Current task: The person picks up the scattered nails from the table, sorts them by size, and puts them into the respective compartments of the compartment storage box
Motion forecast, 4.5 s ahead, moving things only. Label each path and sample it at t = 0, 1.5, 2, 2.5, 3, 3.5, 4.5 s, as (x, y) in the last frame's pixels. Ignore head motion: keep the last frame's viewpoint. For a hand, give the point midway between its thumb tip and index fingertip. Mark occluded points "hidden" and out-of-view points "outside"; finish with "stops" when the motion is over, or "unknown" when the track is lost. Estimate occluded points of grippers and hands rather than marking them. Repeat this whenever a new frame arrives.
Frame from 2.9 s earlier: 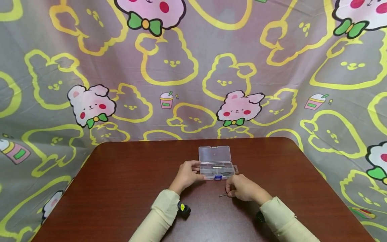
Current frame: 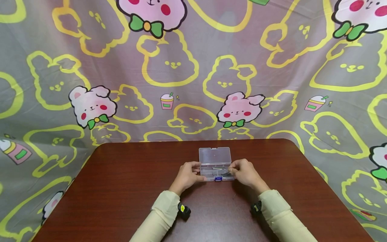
short silver nail: hidden hidden hidden (235, 198) (233, 196) (229, 185) (217, 168)
right hand: (230, 170) (234, 180) (234, 189) (235, 197) (237, 196) (231, 186) (220, 173)

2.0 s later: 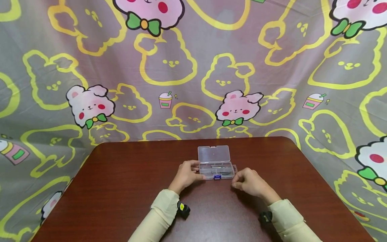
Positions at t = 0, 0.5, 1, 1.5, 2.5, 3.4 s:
short silver nail: hidden (234, 196) (232, 194) (228, 183) (215, 167) (210, 168)
right hand: (233, 187) (234, 195) (236, 195) (230, 184) (219, 171) (212, 169)

